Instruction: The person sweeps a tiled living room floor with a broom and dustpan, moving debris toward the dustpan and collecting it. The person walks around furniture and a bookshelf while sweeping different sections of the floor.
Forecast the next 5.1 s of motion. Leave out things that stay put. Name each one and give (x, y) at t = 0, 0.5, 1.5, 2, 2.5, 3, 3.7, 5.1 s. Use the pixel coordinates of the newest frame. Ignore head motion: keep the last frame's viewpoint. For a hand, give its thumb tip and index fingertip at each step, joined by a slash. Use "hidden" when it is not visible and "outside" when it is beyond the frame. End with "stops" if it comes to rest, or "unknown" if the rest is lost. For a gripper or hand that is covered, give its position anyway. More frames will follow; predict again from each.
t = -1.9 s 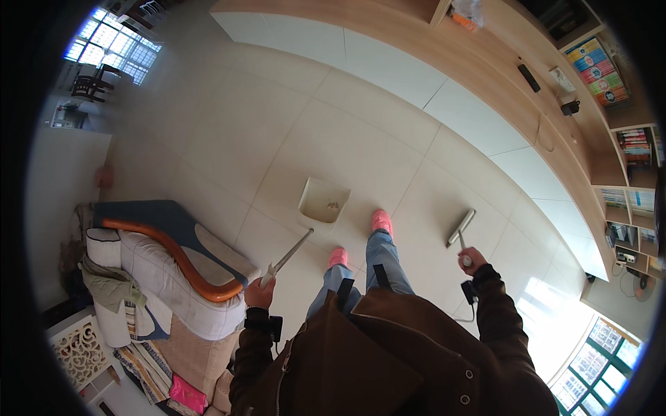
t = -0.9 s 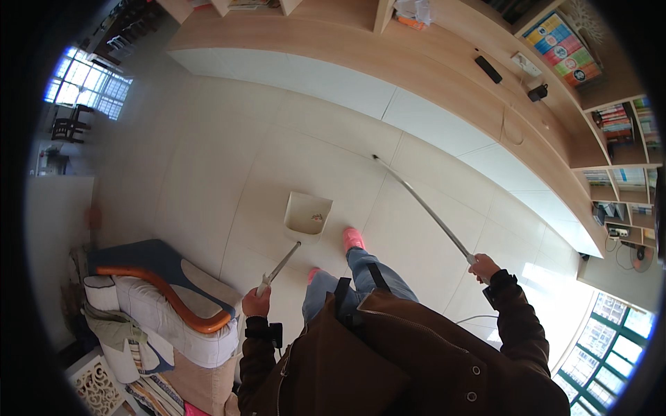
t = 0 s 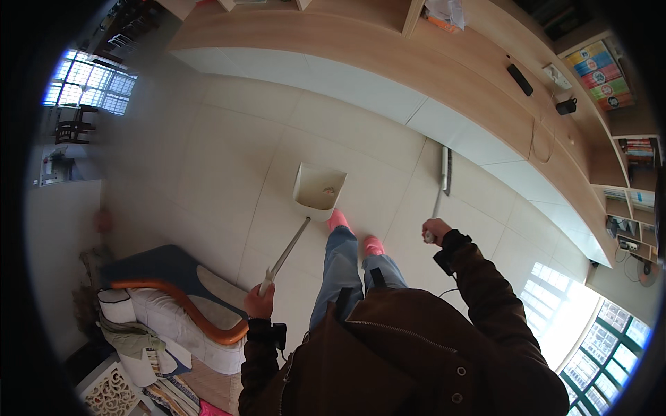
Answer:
white broom with metal handle: (444, 173) (254, 126) (204, 155) (182, 171) (148, 177) (159, 175) (295, 253) (337, 277)
cream long-handled dustpan: (317, 192) (277, 193) (272, 211) (300, 234) (300, 232) (302, 230) (302, 256) (315, 284)
left hand: (272, 284)/(266, 285) (262, 280)/(259, 282) (321, 286)/(321, 291) (348, 285)/(352, 292) (338, 291)/(337, 300) (340, 293)/(338, 304) (348, 295)/(350, 300) (361, 290)/(362, 295)
right hand: (423, 227)/(423, 228) (329, 162)/(333, 164) (337, 127)/(337, 126) (376, 108)/(377, 101) (377, 100)/(378, 92) (382, 88)/(380, 83) (381, 179)/(391, 169) (420, 189)/(430, 176)

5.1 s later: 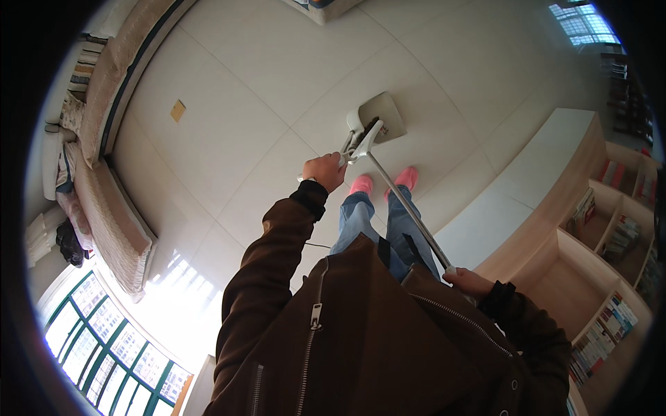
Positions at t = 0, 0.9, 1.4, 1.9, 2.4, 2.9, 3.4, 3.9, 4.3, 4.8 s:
white broom with metal handle: (366, 142) (349, 176) (422, 163) (444, 153) (330, 171) (463, 96) (481, 56) (385, 99) (461, 43) (437, 29)
cream long-handled dustpan: (378, 118) (382, 119) (395, 120) (387, 99) (372, 61) (370, 57) (369, 53) (369, 21) (351, 22) (344, 6)
left hand: (345, 166)/(335, 163) (346, 164)/(334, 161) (362, 135)/(350, 133) (301, 117)/(289, 115) (247, 134)/(236, 128) (264, 149)/(250, 147) (271, 166)/(256, 167) (269, 145)/(250, 148) (255, 113)/(242, 116) (238, 95)/(226, 97)
right hand: (444, 275)/(447, 285) (457, 302)/(458, 310) (498, 335)/(504, 337) (490, 288)/(490, 290) (417, 224)/(407, 208) (528, 166)/(525, 162) (537, 158)/(530, 155) (442, 126)/(445, 130) (526, 103)/(524, 105) (528, 116)/(520, 116)

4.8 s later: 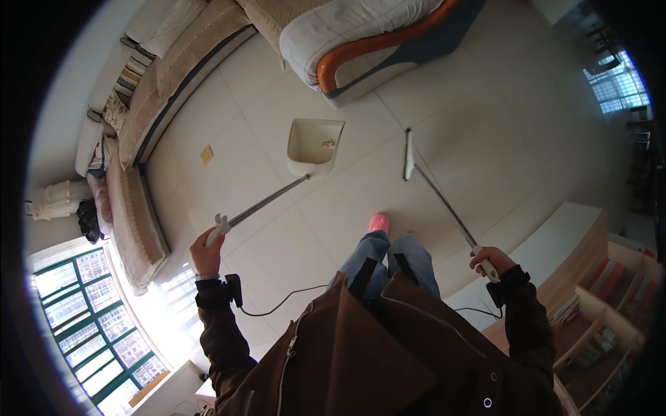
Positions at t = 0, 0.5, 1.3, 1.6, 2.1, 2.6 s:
white broom with metal handle: (410, 157) (332, 181) (466, 98) (385, 105) (476, 75) (516, 107)
cream long-handled dustpan: (313, 146) (321, 134) (376, 143) (386, 148) (408, 125) (458, 99)
left hand: (221, 234)/(216, 228) (218, 250)/(211, 242) (288, 222)/(279, 217) (298, 225)/(288, 218) (329, 189)/(317, 181) (381, 104)/(370, 97)
right hand: (479, 257)/(474, 254) (386, 189)/(386, 193) (509, 173)/(506, 174) (447, 131)/(445, 134) (519, 117)/(516, 119) (538, 197)/(533, 194)

